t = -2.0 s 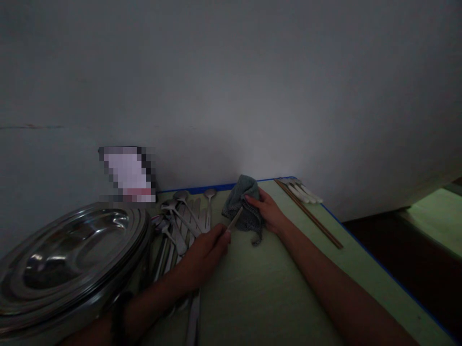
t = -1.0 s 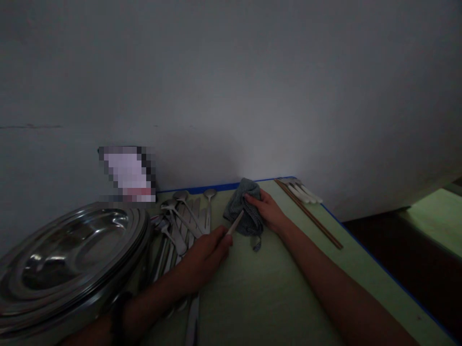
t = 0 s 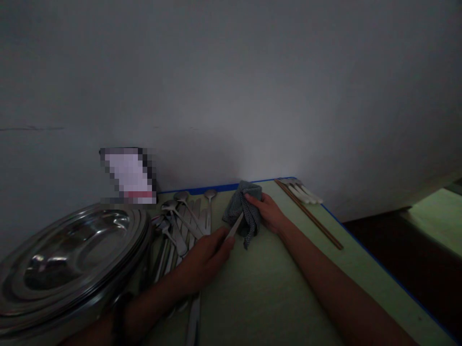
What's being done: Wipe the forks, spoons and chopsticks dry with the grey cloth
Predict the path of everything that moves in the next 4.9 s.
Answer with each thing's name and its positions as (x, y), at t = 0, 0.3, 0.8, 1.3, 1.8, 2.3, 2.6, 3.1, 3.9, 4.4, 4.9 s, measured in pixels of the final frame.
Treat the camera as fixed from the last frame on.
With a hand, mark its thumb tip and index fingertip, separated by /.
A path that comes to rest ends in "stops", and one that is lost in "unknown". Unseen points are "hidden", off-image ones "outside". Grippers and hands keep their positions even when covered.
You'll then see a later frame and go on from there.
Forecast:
long steel spoon: (238, 222) (237, 222) (238, 217) (238, 219) (235, 215) (235, 211) (236, 216) (233, 225) (233, 224) (233, 228) (232, 229)
right hand: (246, 196)/(243, 194) (249, 192)/(245, 192) (267, 181)/(246, 188) (262, 183)/(244, 189) (259, 189)/(250, 190) (256, 191)/(248, 192) (251, 197)/(245, 190) (244, 203)/(242, 194) (251, 190)/(245, 194) (243, 203)/(242, 197) (250, 189)/(243, 194)

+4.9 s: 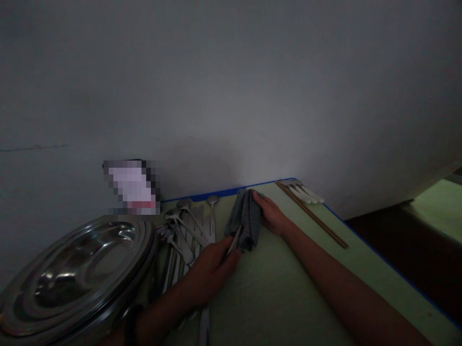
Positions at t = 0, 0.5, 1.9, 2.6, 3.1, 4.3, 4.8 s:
grey cloth: (245, 218) (245, 219) (253, 224) stops
left hand: (240, 250)/(243, 256) (240, 247)/(242, 257) (241, 248)/(244, 255) (240, 248)/(241, 227) (240, 253)/(244, 230) stops
right hand: (252, 193)/(246, 198) (250, 194)/(246, 199) (250, 206)/(246, 202) (248, 207)/(245, 203) (249, 211)/(246, 205) stops

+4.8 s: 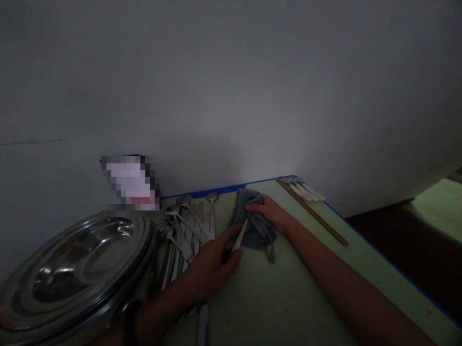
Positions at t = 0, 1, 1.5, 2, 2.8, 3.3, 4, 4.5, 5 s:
grey cloth: (253, 221) (252, 220) (253, 221) (254, 224) (250, 217) (247, 217) (243, 209) stops
long steel spoon: (243, 229) (242, 229) (242, 231) (235, 220) (245, 227) (241, 218) (240, 226) (240, 225) (236, 219)
left hand: (241, 251)/(245, 228) (241, 254)/(245, 227) (240, 252)/(246, 231) (236, 241)/(241, 236) (246, 271)/(255, 258) (239, 252)/(245, 249) (233, 257)/(241, 269) (236, 252)/(247, 256) (227, 240)/(234, 248)
right hand: (246, 209)/(243, 202) (245, 206)/(243, 200) (245, 198)/(244, 203) (242, 205)/(242, 203) (249, 192)/(244, 198) (247, 199)/(244, 196) (247, 195)/(244, 191) (246, 197)/(243, 195) (249, 203)/(246, 195)

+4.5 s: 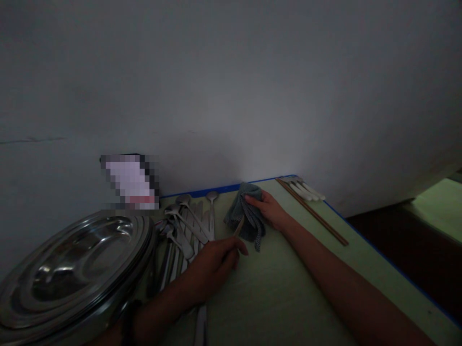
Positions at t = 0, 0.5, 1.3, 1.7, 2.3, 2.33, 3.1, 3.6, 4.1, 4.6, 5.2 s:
grey cloth: (245, 212) (245, 211) (245, 206) (251, 209) (246, 215) (246, 215) (243, 214) (245, 216) (245, 208) (253, 202) (250, 202)
long steel spoon: (240, 225) (235, 218) (235, 217) (237, 213) (234, 213) (234, 213) (236, 227) (240, 226) (239, 221) (253, 224) (253, 227)
left hand: (235, 252)/(246, 256) (227, 240)/(234, 248) (224, 241)/(229, 251) (225, 240)/(230, 250) (225, 238)/(229, 247) (225, 239)/(230, 248) (234, 257)/(244, 269) (235, 255)/(242, 267) (236, 244)/(243, 249) (243, 254)/(247, 261) (244, 255)/(243, 256)
right hand: (246, 197)/(243, 194) (249, 203)/(246, 195) (256, 187)/(249, 191) (262, 183)/(250, 191) (250, 205)/(245, 197) (248, 205)/(244, 197) (246, 199)/(242, 196) (246, 205)/(243, 198) (254, 187)/(246, 189) (259, 185)/(257, 185) (259, 184)/(256, 185)

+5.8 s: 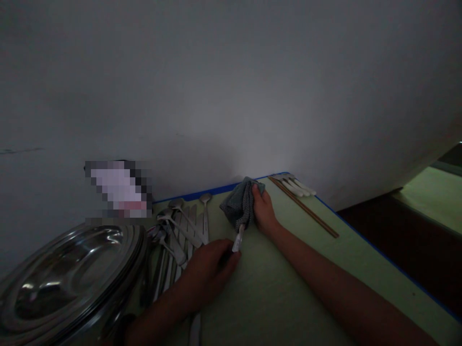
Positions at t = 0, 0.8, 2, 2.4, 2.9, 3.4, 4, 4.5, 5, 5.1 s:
grey cloth: (241, 201) (241, 205) (239, 206) (240, 207) (240, 210) (241, 210) (243, 211) (238, 211) (240, 200) (241, 200)
long steel spoon: (242, 226) (232, 219) (229, 216) (231, 221) (232, 223) (233, 225) (234, 226) (231, 222) (228, 210) (230, 211)
left hand: (237, 253)/(235, 262) (228, 238)/(223, 257) (223, 232)/(227, 247) (227, 237)/(228, 252) (231, 242)/(228, 257) (233, 246)/(230, 261) (233, 252)/(239, 253) (231, 242)/(232, 259) (225, 235)/(230, 245) (226, 236)/(231, 246)
right hand: (254, 186)/(248, 187) (244, 193)/(244, 185) (240, 193)/(239, 188) (244, 189)/(242, 188) (240, 194)/(238, 192) (247, 185)/(241, 189) (240, 196)/(239, 193) (239, 197)/(234, 194) (253, 180)/(244, 185) (254, 179)/(244, 184)

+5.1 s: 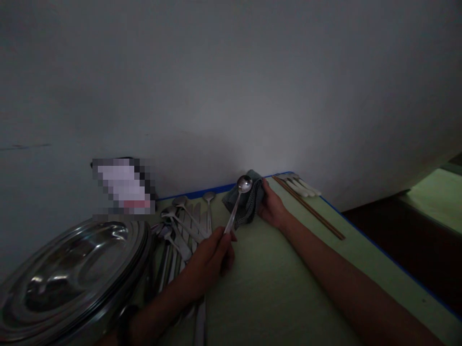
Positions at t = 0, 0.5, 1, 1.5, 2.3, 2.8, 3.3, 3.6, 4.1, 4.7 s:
grey cloth: (245, 198) (244, 212) (247, 199) (242, 202) (245, 204) (241, 208) (234, 216) (241, 207) (237, 214) (249, 242)
long steel spoon: (235, 210) (234, 209) (241, 219) (238, 221) (238, 224) (234, 227) (235, 217) (240, 218) (240, 211) (227, 231)
left hand: (231, 234)/(236, 244) (234, 237)/(236, 248) (237, 243)/(233, 263) (236, 242)/(233, 265) (234, 241)/(229, 267) (233, 246)/(229, 270) (233, 245)/(229, 266) (237, 246)/(233, 267) (236, 242)/(228, 258) (215, 220)/(217, 243)
right hand: (259, 178)/(249, 183) (246, 191)/(245, 193) (259, 179)/(252, 184) (245, 198)/(244, 192) (250, 187)/(245, 188) (243, 195)/(241, 194) (236, 198)/(234, 203) (245, 190)/(242, 194) (241, 195)/(237, 200) (229, 237)/(226, 240)

